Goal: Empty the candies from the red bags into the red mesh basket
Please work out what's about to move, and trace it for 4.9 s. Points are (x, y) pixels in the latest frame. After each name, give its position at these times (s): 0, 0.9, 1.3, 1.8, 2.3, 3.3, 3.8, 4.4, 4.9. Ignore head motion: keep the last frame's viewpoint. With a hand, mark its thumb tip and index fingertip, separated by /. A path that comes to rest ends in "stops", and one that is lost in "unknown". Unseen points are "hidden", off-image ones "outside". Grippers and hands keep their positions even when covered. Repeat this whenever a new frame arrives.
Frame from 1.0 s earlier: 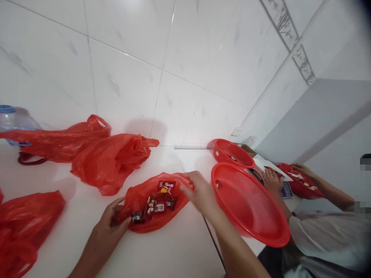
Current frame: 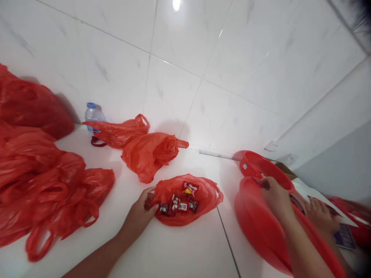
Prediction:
red plastic bag: (184, 201) (187, 199) (199, 192) (196, 200) (187, 197) (175, 191) (176, 192) (177, 185) (176, 185)
left hand: (158, 203)/(157, 188) (164, 187)/(166, 177) (180, 143)/(180, 137) (159, 198)/(158, 171) (180, 204)/(168, 173) (163, 177)/(166, 175) (167, 173)/(167, 172) (166, 166)/(167, 166) (165, 167)/(166, 166)
right hand: (263, 187)/(261, 183) (208, 200)/(215, 192) (245, 184)/(241, 182) (250, 206)/(243, 189) (191, 191)/(194, 175) (194, 173)/(190, 175) (194, 173)/(190, 174) (206, 171)/(190, 168) (199, 169)/(196, 164)

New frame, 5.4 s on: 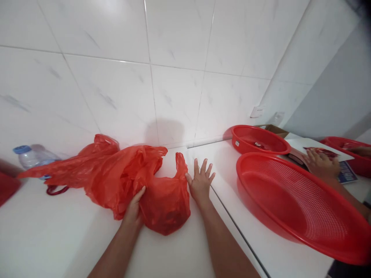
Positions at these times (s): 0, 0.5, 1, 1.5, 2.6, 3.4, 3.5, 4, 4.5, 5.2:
red plastic bag: (166, 203) (166, 203) (167, 203) (167, 203) (166, 205) (167, 203) (167, 202) (166, 204) (166, 211) (164, 218)
left hand: (147, 188)/(149, 183) (147, 188)/(150, 183) (148, 188)/(149, 183) (148, 188)/(149, 182) (146, 187)/(150, 182) (146, 187)/(151, 182) (146, 187)/(150, 183) (146, 187)/(151, 183) (150, 190)/(149, 183) (159, 197)/(158, 187)
right hand: (186, 172)/(196, 160) (192, 172)/(195, 166) (190, 175)/(196, 164) (196, 171)/(193, 167) unknown

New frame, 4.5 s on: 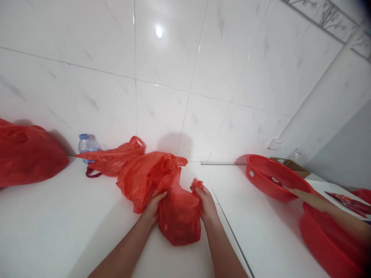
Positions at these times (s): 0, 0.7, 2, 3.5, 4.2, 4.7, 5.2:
red plastic bag: (180, 216) (179, 221) (180, 225) (186, 231) (22, 237) outside outside
left hand: (168, 193)/(168, 187) (175, 201)/(176, 192) (178, 199)/(176, 201) (174, 254)/(182, 224) (4, 257)/outside (124, 228)/(136, 218) (156, 196)/(161, 182)
right hand: (196, 186)/(194, 183) (181, 193)/(176, 188) (185, 199)/(182, 194) (188, 199)/(189, 192) unknown

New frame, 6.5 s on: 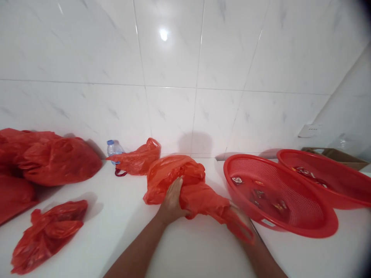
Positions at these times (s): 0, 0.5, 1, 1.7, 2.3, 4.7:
red plastic bag: (212, 205) (207, 209) (202, 214) (198, 208) (197, 212) (201, 230)
left hand: (190, 208)/(180, 179) (181, 193)/(179, 182) (200, 222)/(183, 194) (181, 205)/(177, 207) (167, 191)/(165, 195) unknown

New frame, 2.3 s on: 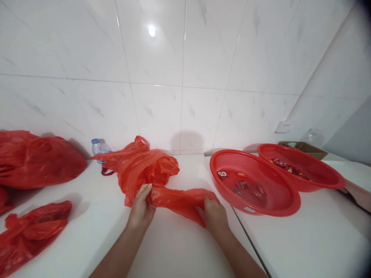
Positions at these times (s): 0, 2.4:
red plastic bag: (183, 203) (187, 219)
right hand: (201, 206)/(201, 203) (199, 202)/(192, 198)

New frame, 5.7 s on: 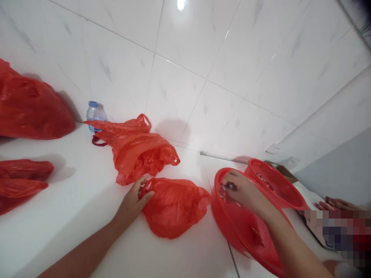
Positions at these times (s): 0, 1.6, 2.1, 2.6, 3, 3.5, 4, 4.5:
red mesh basket: (250, 222) (250, 222) (250, 222) (250, 222) (250, 222) (261, 226) (262, 218) (284, 234)
dark wrapped candies: (231, 186) (175, 206) stops
red and gold wrapped candies: hidden hidden hidden (214, 175) (180, 205) stops

